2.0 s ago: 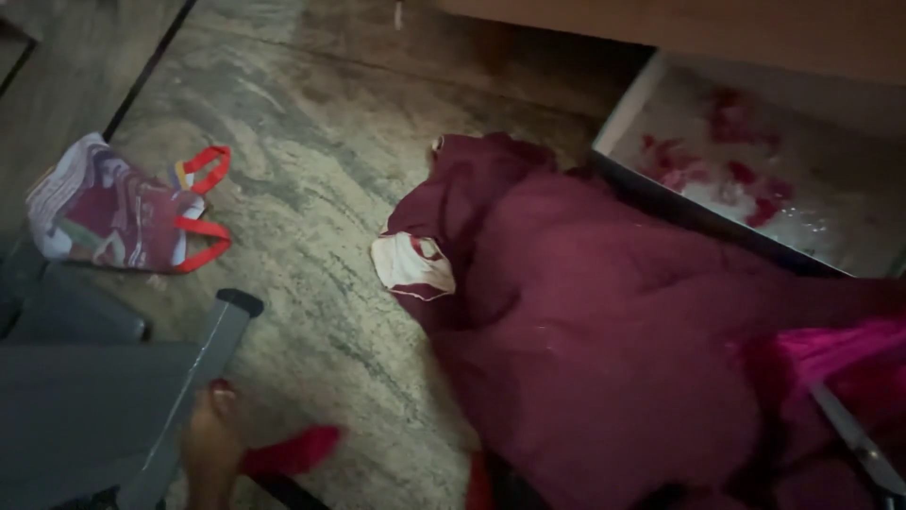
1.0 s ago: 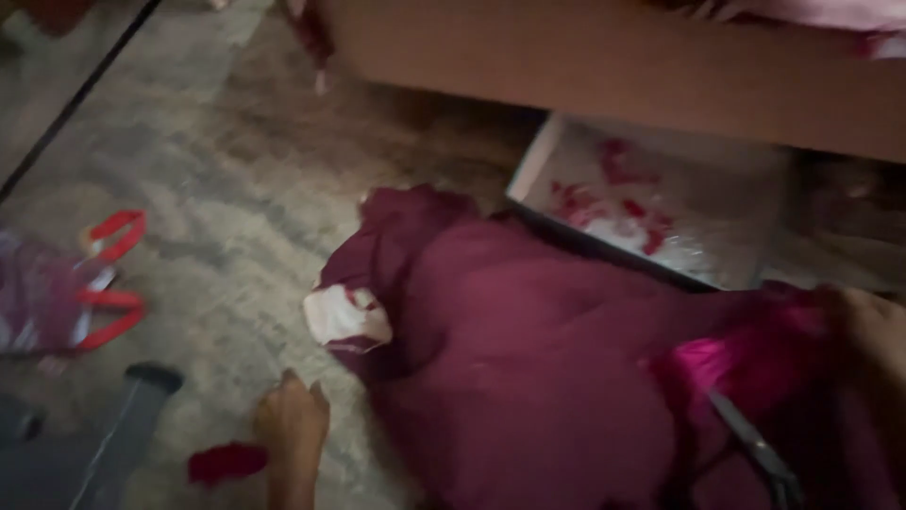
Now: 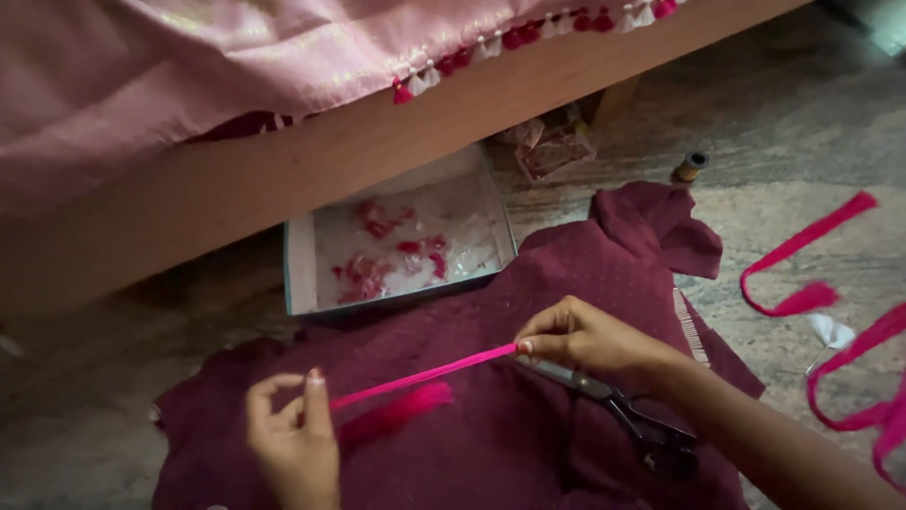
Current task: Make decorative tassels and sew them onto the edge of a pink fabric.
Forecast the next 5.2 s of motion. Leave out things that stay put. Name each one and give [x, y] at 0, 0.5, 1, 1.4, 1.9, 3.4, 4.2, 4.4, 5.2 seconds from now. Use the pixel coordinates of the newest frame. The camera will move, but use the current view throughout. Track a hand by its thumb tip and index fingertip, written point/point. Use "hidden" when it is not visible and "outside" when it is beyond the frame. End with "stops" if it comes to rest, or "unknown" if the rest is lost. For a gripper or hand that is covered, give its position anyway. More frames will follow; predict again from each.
bright pink thread bundle: [418, 378] [389, 411] [378, 423] [382, 424] [383, 420] [367, 437] stops
thin metal needle: hidden hidden hidden hidden hidden hidden [502, 382] [500, 387] [486, 399]
left hand: [326, 378]/[312, 377] [347, 406]/[329, 411] [488, 384]/[478, 384] [534, 395]/[526, 380] [533, 390]/[529, 383] [475, 376]/[479, 368] [472, 395]/[476, 386] [473, 398]/[476, 387] [461, 395]/[473, 390]
right hand: [519, 351]/[515, 364] [466, 382]/[461, 373] [502, 395]/[490, 387] [541, 396]/[530, 390] [628, 317]/[617, 314] [649, 315]/[636, 306] [527, 385]/[525, 392] [524, 389]/[521, 399] [508, 404]/[512, 418]

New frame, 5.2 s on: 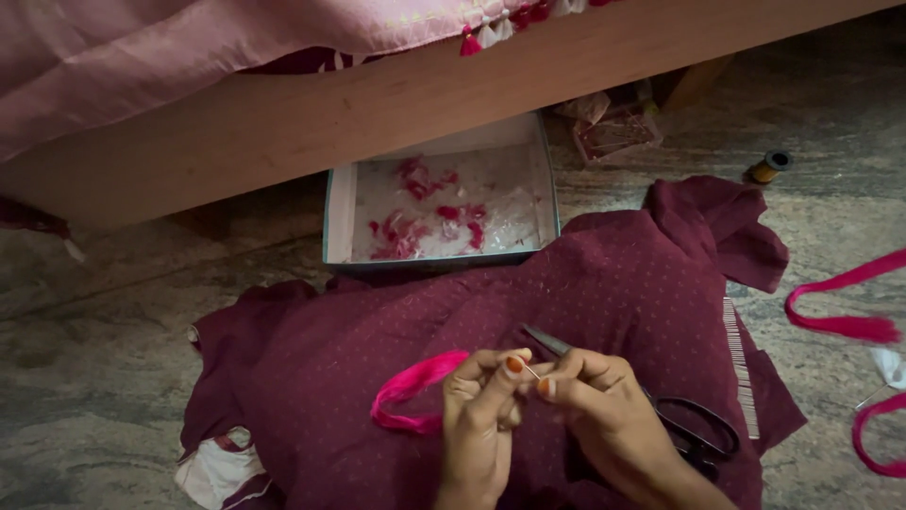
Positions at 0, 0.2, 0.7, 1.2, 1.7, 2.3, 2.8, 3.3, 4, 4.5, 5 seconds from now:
thin metal needle: [532, 371] [528, 364] hidden hidden hidden [554, 332] [544, 346] [538, 322] [529, 335] stops
left hand: [509, 363]/[520, 360] [510, 363]/[522, 363] [519, 357]/[530, 357] [497, 348]/[535, 343] [553, 375]/[543, 353] [513, 327]/[503, 308] [529, 347]/[530, 346] [520, 338]/[533, 346] [515, 342]/[526, 349] [526, 341]/[532, 349] [512, 332]/[529, 347]
right hand: [554, 380]/[556, 394] [550, 380]/[536, 370] [536, 362]/[537, 350] [554, 358]/[545, 355] [556, 355]/[546, 359] [565, 344]/[554, 335] [552, 359]/[550, 341] [549, 336]/[554, 324] [547, 346]/[543, 327] [550, 338]/[548, 324] [543, 339]/[544, 324]

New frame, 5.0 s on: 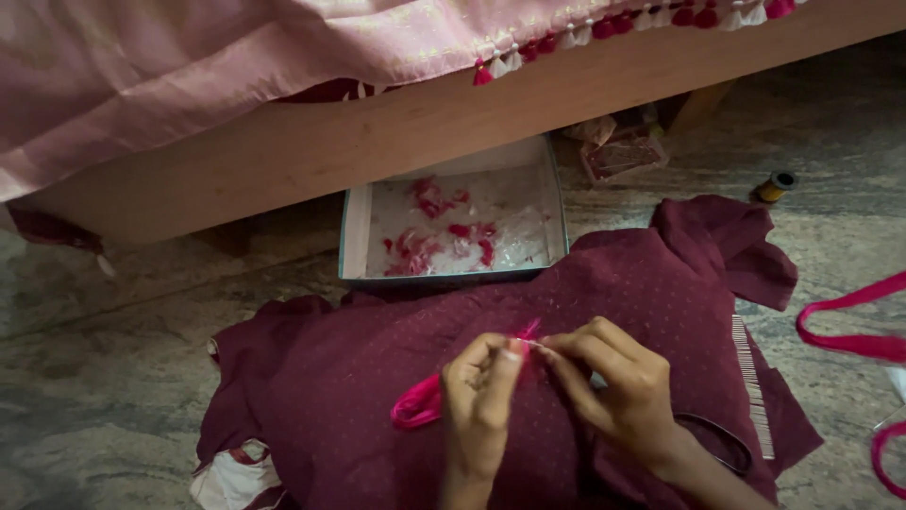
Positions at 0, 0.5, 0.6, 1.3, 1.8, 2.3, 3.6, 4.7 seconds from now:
bright pink thread bundle: [422, 399] [417, 402] [416, 402] [536, 333] [701, 206] [624, 315] [596, 326] [606, 317]
thin metal needle: [535, 343] [536, 354] [534, 350] [557, 281] [772, 162] [608, 359] [575, 380] [582, 362]
left hand: [516, 346]/[533, 362] [516, 352]/[532, 362] [520, 355]/[537, 361] [532, 380]/[545, 393] [624, 287]/[638, 293] [546, 370]/[536, 357] [566, 333]/[582, 347] [569, 374]/[569, 380]
right hand: [547, 354]/[548, 339] [549, 360]/[546, 346] [553, 351]/[549, 341] [575, 277]/[576, 275] [774, 171]/[784, 186] [614, 364]/[620, 359] [588, 395]/[587, 383] [597, 372]/[604, 373]

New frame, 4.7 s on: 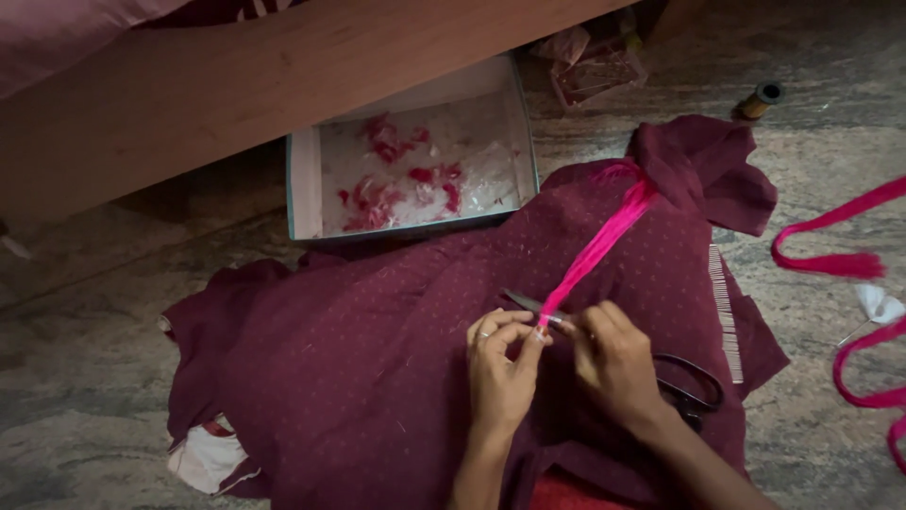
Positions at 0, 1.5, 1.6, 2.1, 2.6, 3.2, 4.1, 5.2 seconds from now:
bright pink thread bundle: [580, 269] [559, 296] [562, 289] [543, 282] [544, 284] [546, 297] [562, 219] [590, 270]
thin metal needle: [556, 319] [555, 328] [552, 329] [549, 344] [546, 341] [557, 294] [569, 168] [570, 106]
left hand: [543, 333]/[544, 339] [539, 274]/[565, 289] [563, 272]/[588, 295] [524, 282]/[564, 300] [521, 335]/[548, 346] [521, 362]/[536, 371] [515, 162]/[512, 140] [592, 235]/[593, 231]
right hand: [573, 328]/[580, 328] [568, 333]/[565, 320] [569, 336]/[568, 324] [562, 355]/[557, 342] [562, 347]/[554, 336] [570, 295]/[572, 289] [580, 150]/[590, 137] [587, 111]/[584, 152]

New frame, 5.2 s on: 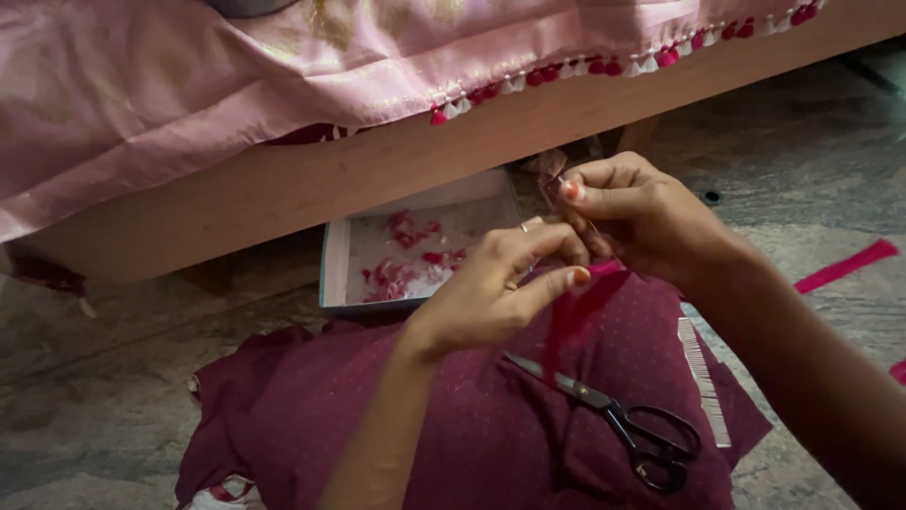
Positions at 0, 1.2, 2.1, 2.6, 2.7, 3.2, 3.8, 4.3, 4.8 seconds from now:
bright pink thread bundle: [578, 305] [570, 273] [638, 325] [621, 327] [613, 327] [607, 334] [609, 336] [594, 340] [590, 339]
black-handled scissors: [612, 408] [588, 420] [612, 499] stops
peach plastic comb: [704, 382] [704, 382] [690, 346] [664, 281] [655, 273] [649, 272] [658, 263] [633, 292] [635, 262]
thin metal needle: [559, 184] [581, 214] hidden hidden hidden hidden hidden hidden hidden
left hand: [578, 277]/[579, 275] [585, 230]/[598, 205] [608, 368]/[626, 353] [581, 375]/[604, 362] [576, 373]/[596, 361] [560, 374]/[575, 349] [557, 373]/[567, 348] [543, 373]/[551, 352] [534, 376]/[540, 357]
right hand: [571, 188]/[571, 217] [606, 451]/[585, 409] [692, 378]/[698, 357] [674, 339]/[660, 328] [676, 336]/[670, 319] [667, 321]/[657, 309] [673, 324]/[659, 305] [671, 310]/[671, 303] [679, 288]/[672, 286]

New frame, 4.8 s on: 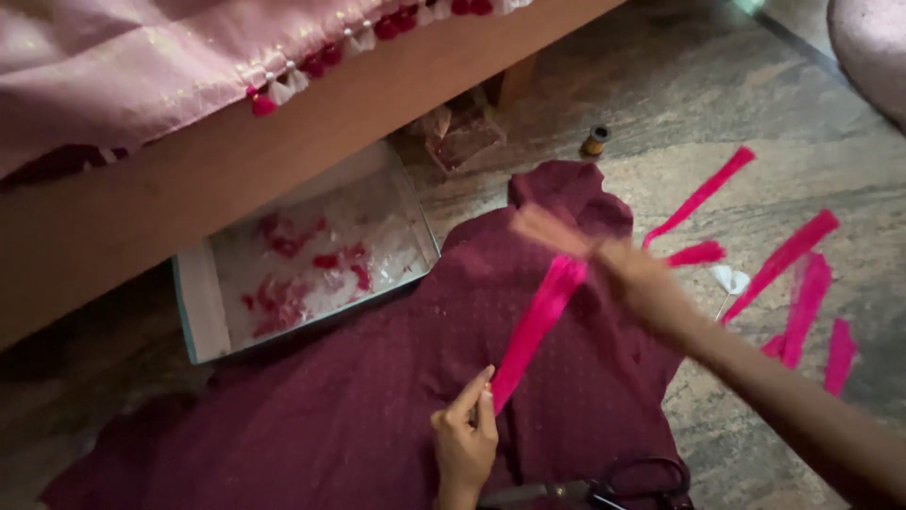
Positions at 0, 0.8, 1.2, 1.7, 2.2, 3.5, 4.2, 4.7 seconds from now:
bright pink thread bundle: [535, 329] [531, 333] [527, 334] [524, 334] [523, 334] [555, 291] [543, 323] [536, 329]
peach plastic comb: [566, 238] [571, 230] [560, 264] [573, 285] [643, 261] [595, 211] [558, 230] [566, 226]
left hand: [484, 385]/[486, 361] [481, 394]/[483, 369] [477, 390]/[479, 370] [476, 384]/[473, 369] [465, 384]/[463, 368] [528, 359]/[543, 344] [498, 403]/[514, 391] [490, 406]/[502, 387]
right hand: [613, 252]/[605, 251] [600, 265]/[597, 259] [614, 300]/[602, 289] [615, 331]/[599, 309] [645, 281]/[635, 279] [605, 274]/[596, 270] [595, 264]/[582, 255] [601, 284]/[598, 270]

